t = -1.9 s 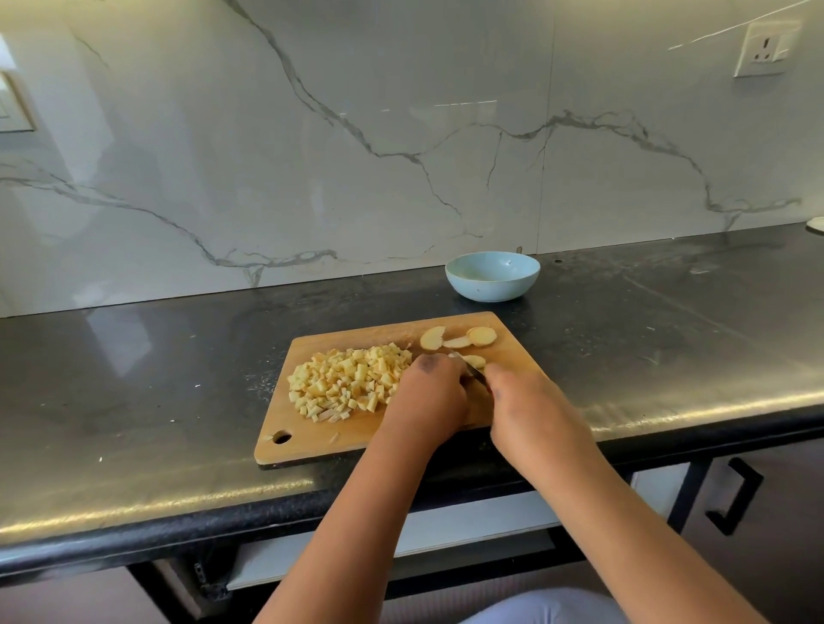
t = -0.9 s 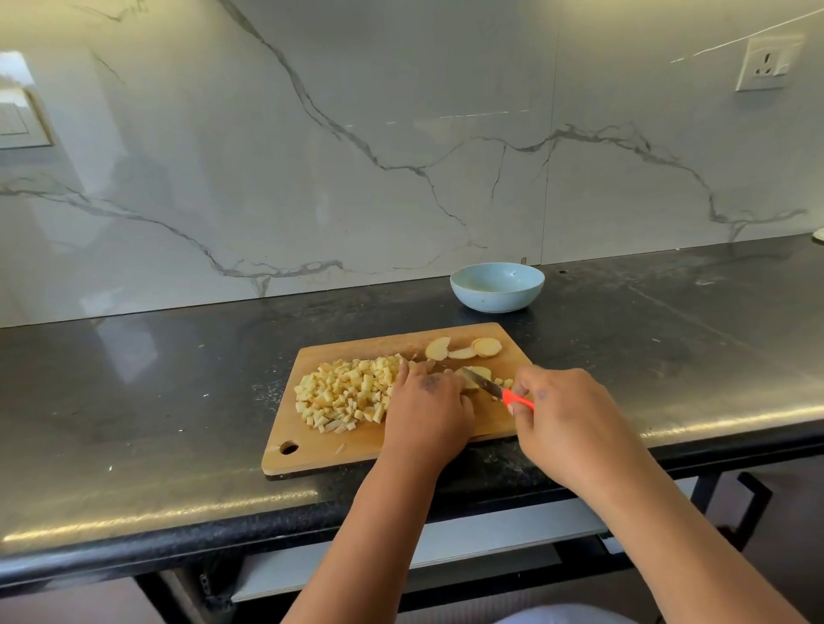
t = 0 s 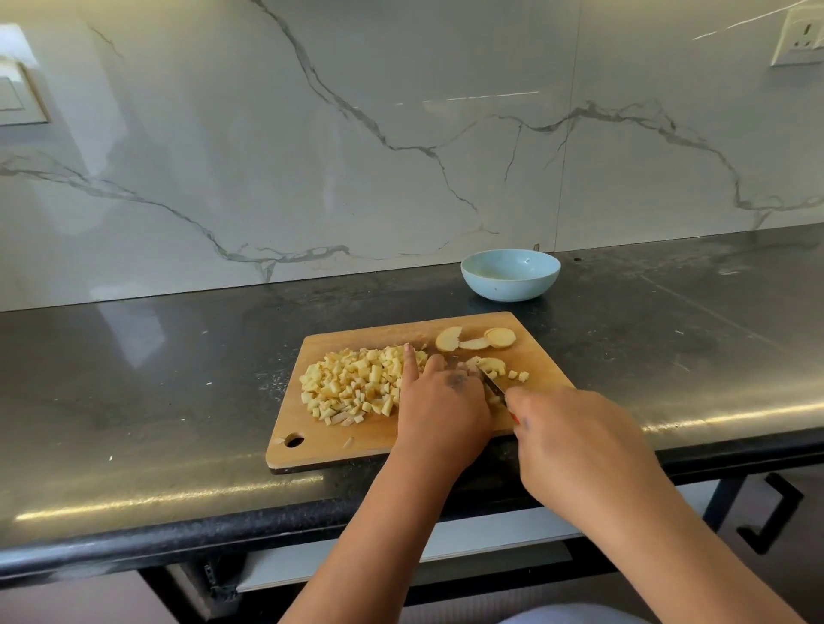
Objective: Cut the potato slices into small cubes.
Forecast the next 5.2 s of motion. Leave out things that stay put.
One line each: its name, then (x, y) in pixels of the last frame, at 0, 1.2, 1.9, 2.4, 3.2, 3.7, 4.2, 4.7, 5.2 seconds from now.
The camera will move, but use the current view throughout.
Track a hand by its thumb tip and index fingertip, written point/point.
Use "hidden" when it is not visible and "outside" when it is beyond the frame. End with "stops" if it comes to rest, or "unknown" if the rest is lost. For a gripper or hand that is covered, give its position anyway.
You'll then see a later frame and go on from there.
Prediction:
small knife with orange-red handle: (500, 394) (485, 382) (577, 407) (549, 382) (573, 358) (574, 360) (559, 367) stops
potato slice strips: (485, 368) (489, 369) (486, 371) (510, 366) (527, 365) hidden hidden hidden hidden
half-round potato slice: (448, 338) (448, 338) (448, 338) (448, 338) (448, 338) (448, 338) (448, 338) (451, 335) (454, 316)
left hand: (475, 379)/(472, 387) (476, 401)/(479, 419) (464, 394)/(473, 393) (526, 371)/(510, 339) (539, 361)/(522, 334) (500, 360)/(496, 357) (438, 351)/(444, 349) (453, 335)/(447, 310) (456, 316)/(451, 308)
right hand: (525, 414)/(525, 424) (520, 412)/(501, 412) (581, 410)/(593, 416) (554, 382)/(560, 384) (584, 355)/(590, 366) (584, 356)/(591, 366) (568, 363)/(575, 372) (560, 367)/(566, 371) (560, 361)/(564, 368)

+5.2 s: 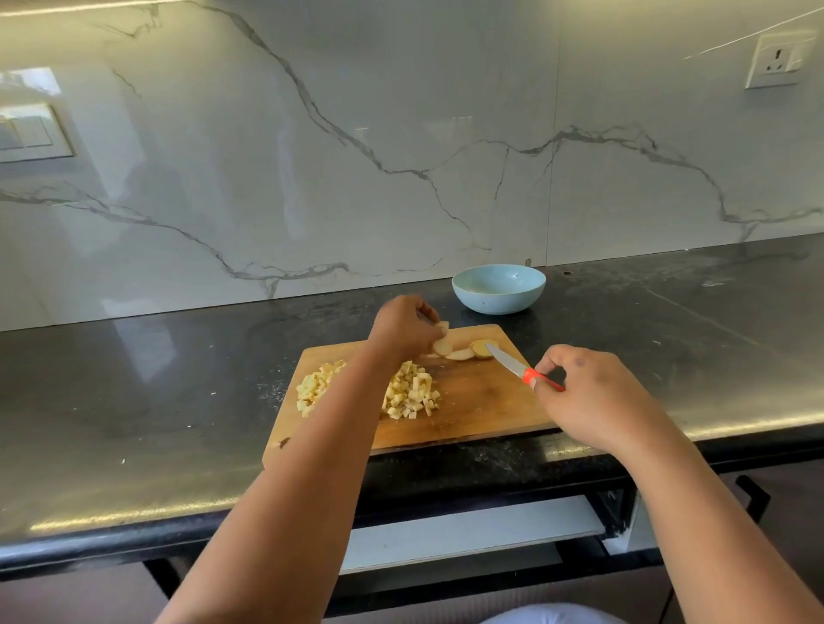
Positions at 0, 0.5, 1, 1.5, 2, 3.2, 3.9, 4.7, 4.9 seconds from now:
small knife with orange-red handle: (525, 373) (521, 375) (500, 401) (500, 399) (477, 393) (491, 406) (474, 404) (539, 394) (555, 370)
half-round potato slice: (439, 329) (461, 380) (464, 379) (459, 379) (457, 377) (460, 377) (459, 377) (461, 381) (469, 381)
left hand: (441, 329)/(436, 321) (446, 347)/(454, 343) (433, 380)/(462, 376) (436, 382)/(460, 377) (436, 382)/(461, 376) (433, 382)/(456, 376) (434, 381)/(450, 386) (436, 381)/(455, 379) (459, 367)/(453, 360)
right hand: (531, 370)/(536, 376) (532, 380)/(524, 380) (523, 412)/(509, 413) (522, 413)/(506, 408) (502, 410)/(489, 418) (514, 415)/(503, 417) (497, 407)/(486, 411) (542, 397)/(547, 405) (560, 370)/(562, 379)

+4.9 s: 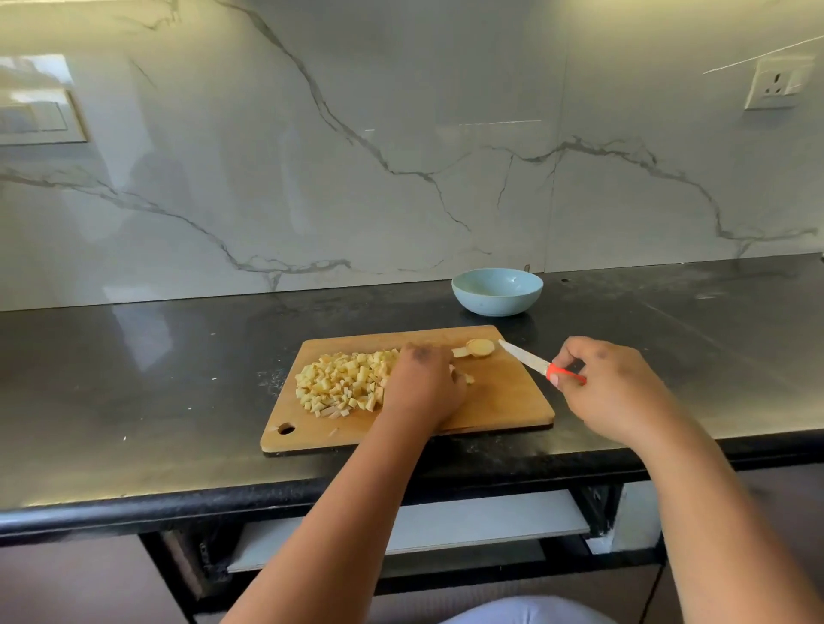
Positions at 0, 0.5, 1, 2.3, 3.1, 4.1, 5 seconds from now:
small knife with orange-red handle: (546, 368) (534, 373) (493, 393) (470, 402) (505, 413) (530, 370) (514, 368)
left hand: (455, 363)/(449, 356) (459, 371)/(473, 373) (447, 381)/(459, 394) (426, 383)/(437, 352) (435, 384)/(438, 367) (432, 341)/(428, 339) (467, 345)/(463, 345)
right hand: (551, 368)/(552, 377) (543, 373)/(541, 379) (518, 407)/(505, 407) (494, 411)/(482, 420) (512, 413)/(512, 420) (532, 367)/(535, 374) (523, 370)/(521, 373)

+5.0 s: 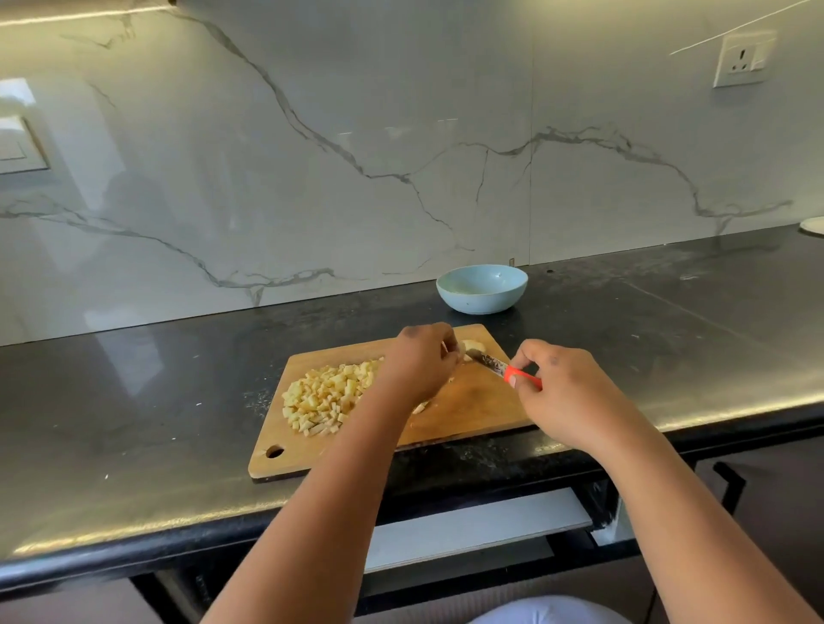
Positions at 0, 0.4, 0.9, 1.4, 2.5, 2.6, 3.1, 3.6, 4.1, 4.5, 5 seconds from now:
small knife with orange-red handle: (503, 369) (533, 385) (536, 380) (507, 389) (536, 402) (553, 377) (570, 372) (528, 381) (479, 389) (500, 390) (504, 383)
narrow potato slice: (451, 351) (487, 391) (482, 397) (472, 390) (477, 390) (474, 385) (501, 392) (469, 382) (463, 379) stops
left hand: (455, 349)/(452, 349) (481, 386)/(478, 381) (488, 388)/(473, 390) (453, 366)/(456, 367) (461, 379)/(460, 380) (492, 375)/(466, 370) (500, 390)/(505, 371) (468, 375)/(470, 355) (443, 380)/(453, 388) (434, 387)/(452, 383) (431, 391)/(446, 388)
right hand: (512, 371)/(511, 375) (544, 384)/(541, 388) (553, 388)/(548, 387) (520, 399)/(516, 392) (554, 405)/(544, 408) (565, 373)/(560, 383) (583, 367)/(576, 376) (542, 381)/(535, 384) (510, 407)/(496, 413) (522, 403)/(510, 399) (517, 390)/(510, 391)

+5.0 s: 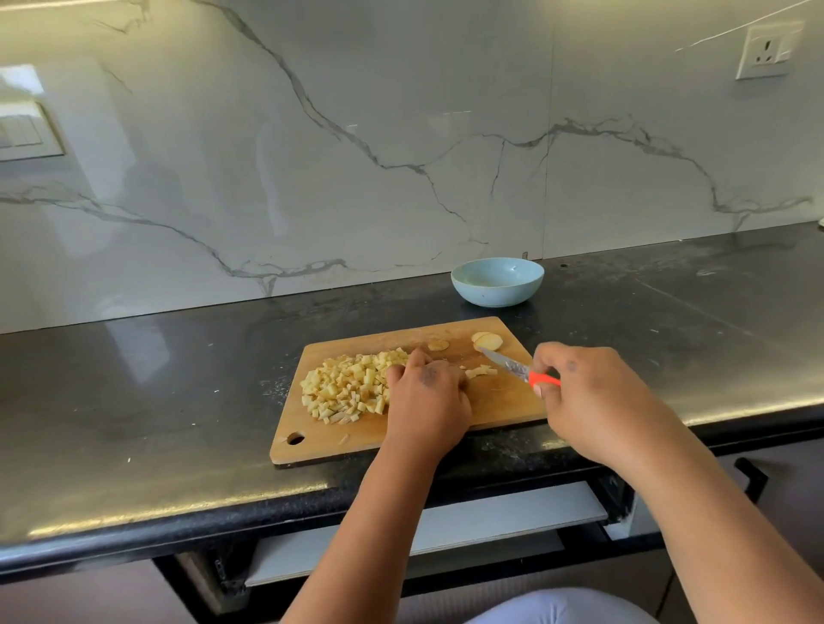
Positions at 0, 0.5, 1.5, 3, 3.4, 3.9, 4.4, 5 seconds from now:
small knife with orange-red handle: (528, 373) (540, 400) (547, 360) (540, 378) (523, 394) (504, 388) (518, 395) (509, 393)
round potato slice: (487, 341) (487, 341) (487, 341) (481, 381) (476, 378) stops
left hand: (451, 381)/(464, 379) (449, 379)/(463, 382) (428, 343)/(442, 330) (489, 375)/(478, 364) (474, 368)/(471, 373) (449, 379)/(474, 370) (448, 377)/(471, 375) (449, 380)/(476, 370)
right hand: (541, 380)/(534, 382) (545, 401)/(541, 407) (555, 360)/(546, 364) (552, 379)/(544, 380) (545, 405)/(532, 402) (533, 410)/(519, 413) (537, 408)/(524, 402) (530, 411)/(512, 402)

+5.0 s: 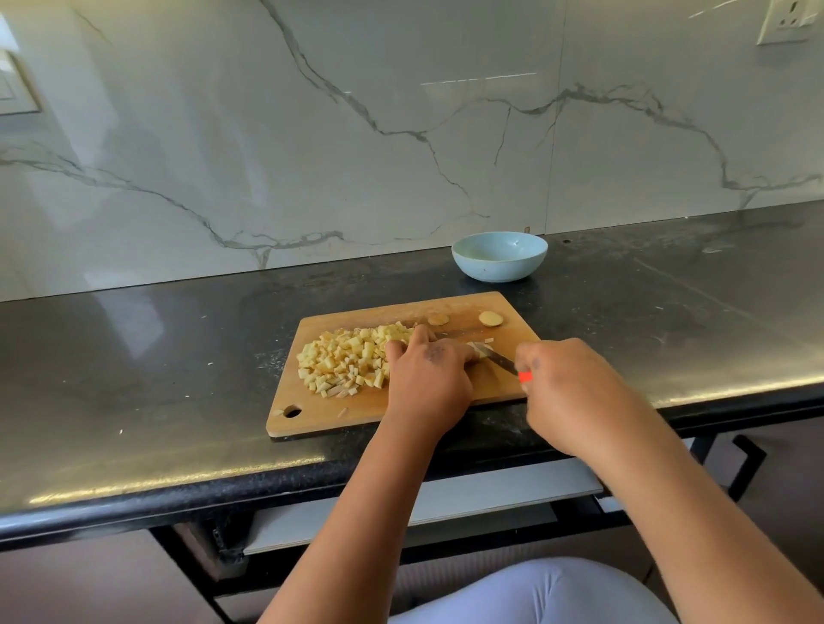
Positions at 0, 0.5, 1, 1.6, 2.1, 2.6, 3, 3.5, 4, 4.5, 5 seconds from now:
small knife with orange-red handle: (512, 368) (516, 374) (540, 384) (512, 375) (482, 359) (575, 338) (568, 338) (569, 345) (561, 345) (556, 349) (545, 355)
left hand: (450, 354)/(478, 345) (450, 357)/(477, 348) (448, 355)/(472, 344) (441, 356)/(450, 323) (451, 351)/(457, 337) (492, 352)/(470, 330) (493, 347)/(492, 337) (493, 348)/(492, 336) (491, 345)/(482, 340) (507, 342)/(486, 339) (490, 352)/(490, 348)
right hand: (534, 386)/(515, 377) (545, 386)/(524, 382) (564, 391)/(546, 387) (535, 381)/(521, 381) (502, 376)/(486, 373) (580, 337)/(572, 345) (579, 338)/(569, 345) (577, 341)/(572, 348) (568, 343)/(564, 350) (565, 346)/(558, 353) (550, 352)/(547, 358)

